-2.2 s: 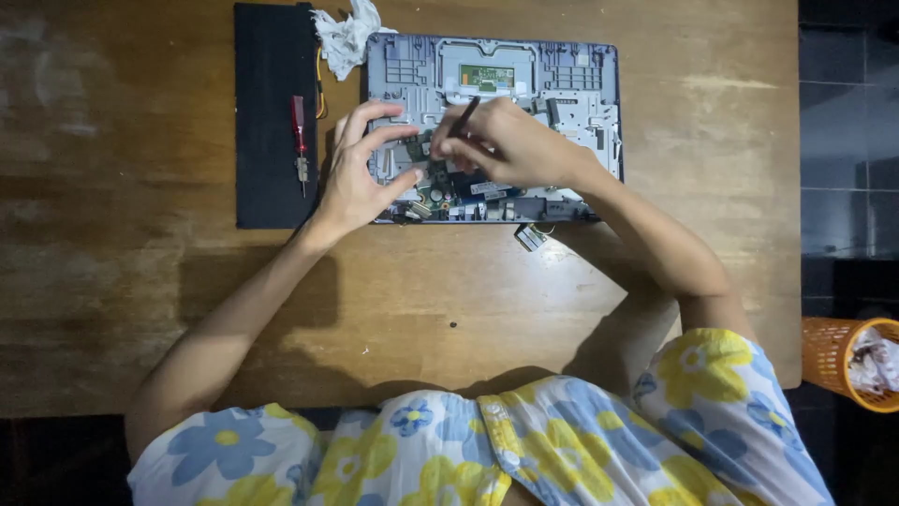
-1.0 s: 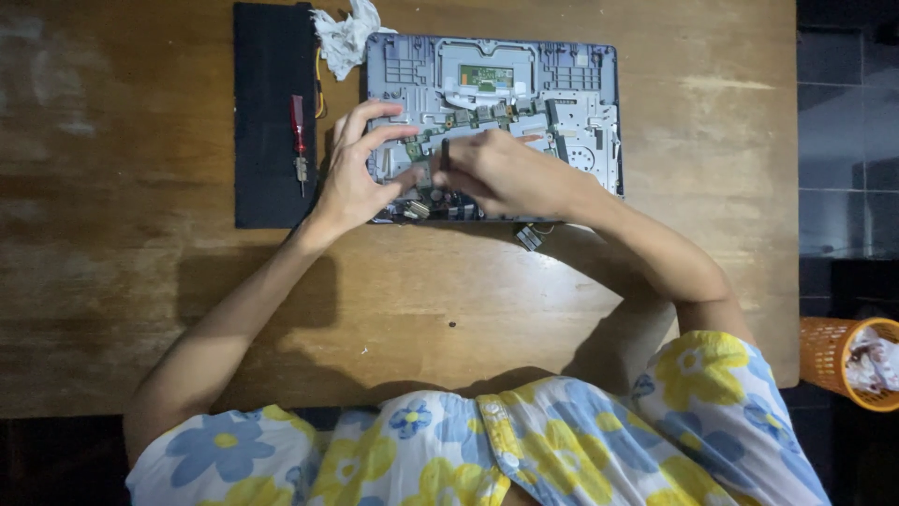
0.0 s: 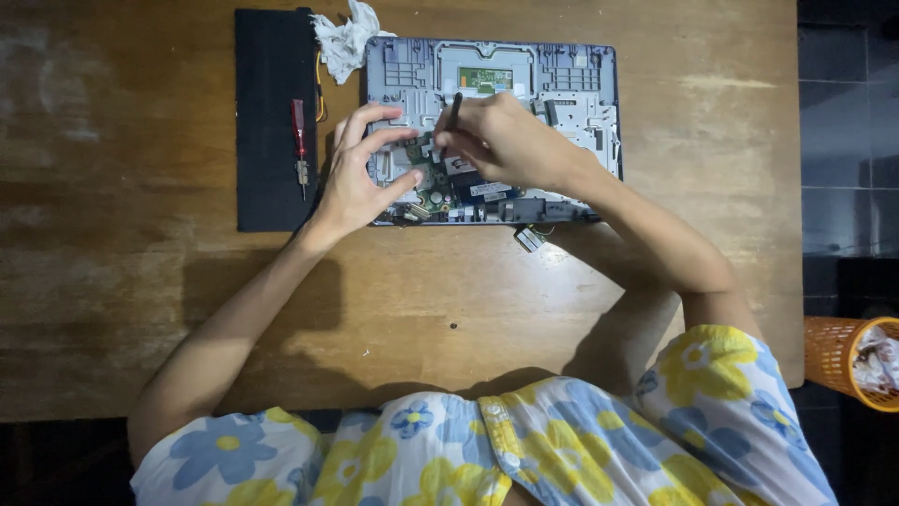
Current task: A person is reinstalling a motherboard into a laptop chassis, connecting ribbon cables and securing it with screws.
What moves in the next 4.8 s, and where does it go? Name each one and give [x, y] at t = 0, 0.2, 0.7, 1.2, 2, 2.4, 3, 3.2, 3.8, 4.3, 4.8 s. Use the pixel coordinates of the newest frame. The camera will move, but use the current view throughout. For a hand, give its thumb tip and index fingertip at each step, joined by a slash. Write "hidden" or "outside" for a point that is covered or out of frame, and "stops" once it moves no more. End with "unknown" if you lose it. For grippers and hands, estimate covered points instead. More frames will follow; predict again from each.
thin black brush: [451, 124] [455, 107] [458, 115] [473, 84] [489, 79] [504, 70] [510, 76] [515, 73] [544, 68] [553, 66] [552, 79]
right hand: [438, 143]/[443, 150] [456, 126]/[472, 138] [447, 128]/[450, 136] [472, 98]/[485, 114] [479, 92]/[490, 109] [497, 77]/[491, 85] [500, 86]/[508, 107] [512, 80]/[533, 101] [538, 80]/[539, 97] [547, 81]/[555, 98] [555, 89]/[575, 117]

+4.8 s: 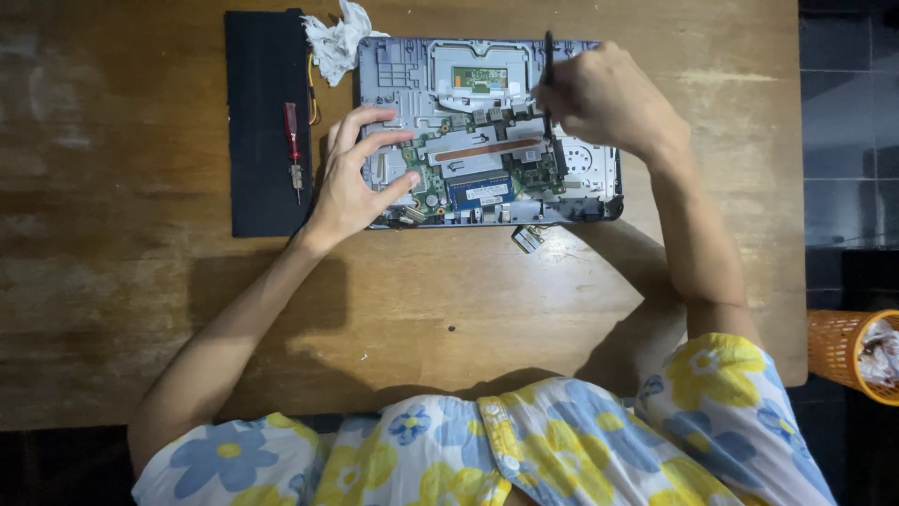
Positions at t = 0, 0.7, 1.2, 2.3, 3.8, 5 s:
thin black brush: [548, 77] [533, 88] [522, 92] [484, 128] [542, 113] [558, 87]
right hand: [550, 88]/[572, 116] [521, 104]/[518, 109] [504, 109]/[508, 119] [462, 146]/[472, 162] [534, 130]/[568, 146] [546, 95]/[562, 121]

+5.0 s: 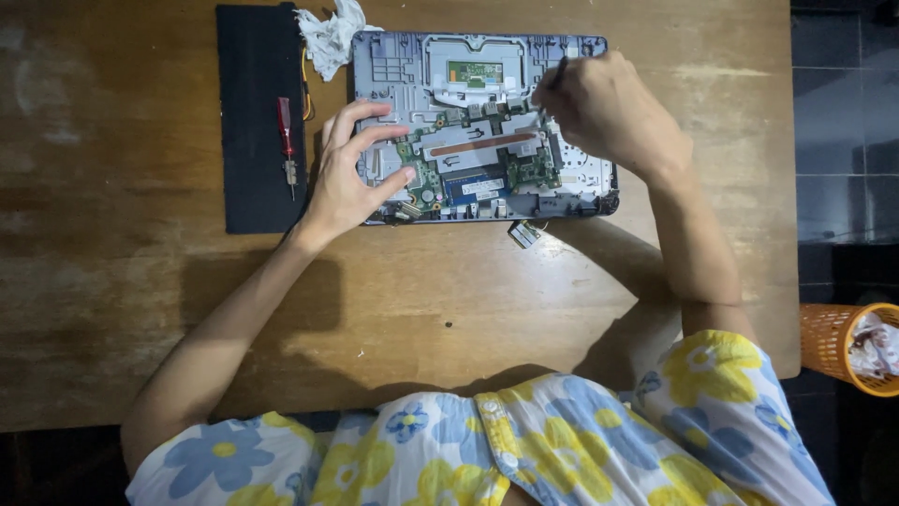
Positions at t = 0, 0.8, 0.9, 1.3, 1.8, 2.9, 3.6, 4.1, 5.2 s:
thin black brush: [553, 82] [540, 121] [541, 123] [541, 125] [531, 127] [554, 158] [559, 153] [570, 140] [576, 94]
left hand: [412, 168]/[409, 133] [413, 169]/[408, 134] [413, 169]/[408, 134] [413, 169]/[408, 134] [414, 168]/[409, 135] [478, 253]/[487, 204] [474, 250]/[486, 207] [473, 249]/[487, 207] [401, 176]/[400, 124]
right hand: [541, 89]/[557, 116] [521, 147]/[531, 156] [524, 143]/[542, 155] [527, 146]/[543, 157] [514, 144]/[526, 157] [531, 171]/[533, 182] [538, 170]/[545, 180] [556, 153]/[559, 166] [546, 146]/[578, 138]

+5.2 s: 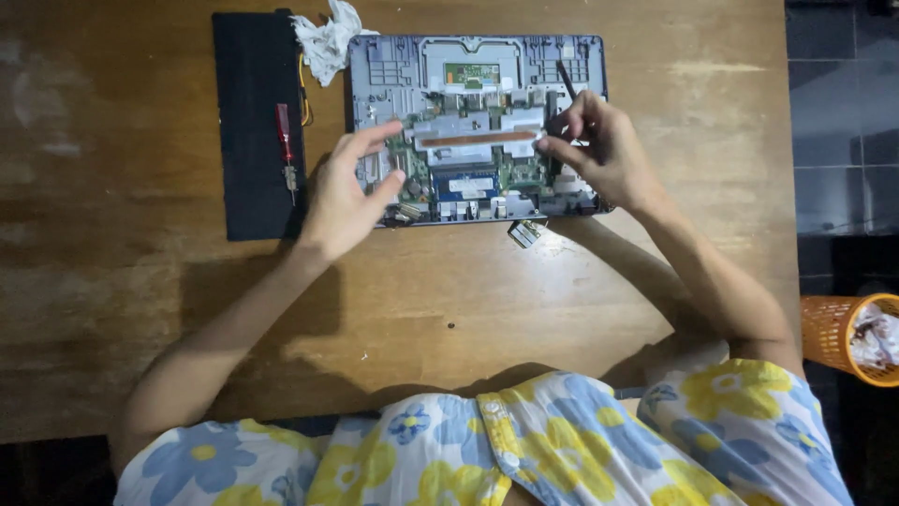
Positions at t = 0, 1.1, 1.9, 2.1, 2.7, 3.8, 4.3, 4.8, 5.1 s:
thin black brush: [572, 91] [480, 159] [418, 134] [405, 140] [407, 140] [409, 176] [403, 167] [409, 132] [405, 132]
green laptop motherboard: [475, 150] [334, 48] [355, 52] [355, 53] [356, 52] [356, 55] [358, 56] [353, 48] [349, 45]
left hand: [398, 176]/[397, 124] [312, 23]/[309, 8] [334, 45]/[329, 31] [334, 48]/[339, 33] [338, 49]/[340, 32] [339, 51]/[337, 32] [341, 50]/[344, 33] [335, 50]/[341, 39] [332, 48]/[338, 41]
right hand: [542, 143]/[574, 135] [471, 147]/[457, 154] [396, 142]/[388, 146] [390, 146]/[386, 149] [388, 150]/[383, 155] [388, 188]/[374, 191] [388, 177]/[379, 183] [397, 138]/[391, 139] [386, 139]/[379, 137]

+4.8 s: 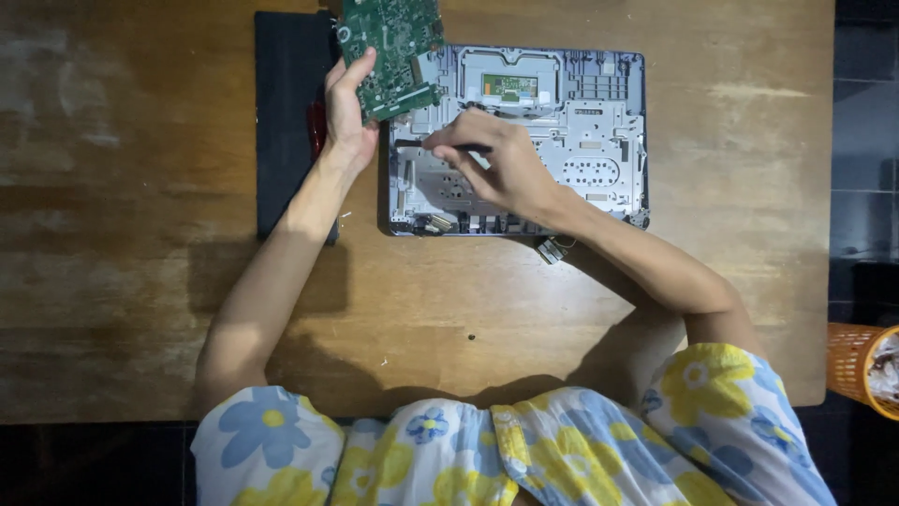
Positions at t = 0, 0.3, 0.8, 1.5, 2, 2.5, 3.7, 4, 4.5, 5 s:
thin black brush: [447, 145] [442, 144] [428, 117] [458, 99] [441, 79] [451, 108] [443, 139] [433, 166] [431, 166] [441, 170]
green laptop motherboard: [392, 53] [388, 50] [377, 46] [376, 43] [352, 39] [360, 39] [367, 46] stops
left hand: [374, 55]/[381, 44] [372, 53]/[377, 45] [362, 50]/[372, 44] [361, 50]/[372, 42] [341, 44]/[360, 40] [348, 46]/[365, 44] stops
right hand: [434, 150]/[428, 150] [423, 150]/[415, 147] [423, 126]/[413, 115] [458, 95]/[443, 104] [433, 84]/[417, 82] [438, 109]/[426, 111] [422, 149]/[423, 163] [418, 171]/[427, 184] [416, 182]/[440, 204] [424, 183]/[443, 200]

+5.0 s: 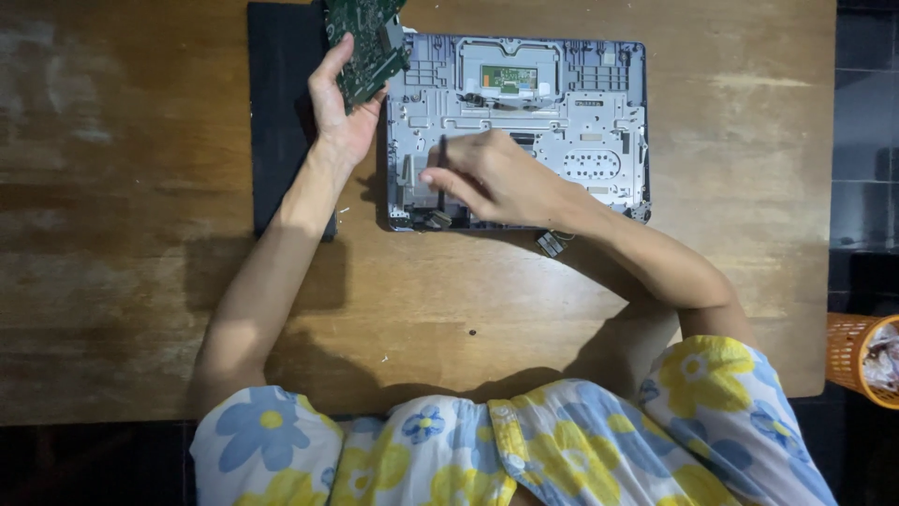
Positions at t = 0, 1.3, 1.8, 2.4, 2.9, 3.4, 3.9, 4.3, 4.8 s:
thin black brush: [442, 166] [465, 122] [471, 78] [483, 59] [479, 65] [484, 78] [467, 94] [499, 90] [554, 80]
right hand: [425, 179]/[444, 196] [448, 121]/[442, 137] [469, 71]/[462, 86] [472, 60]/[464, 77] [471, 63]/[468, 74] [475, 72]/[470, 90] [452, 93]/[448, 104] [485, 95]/[485, 100] [541, 87]/[547, 99]

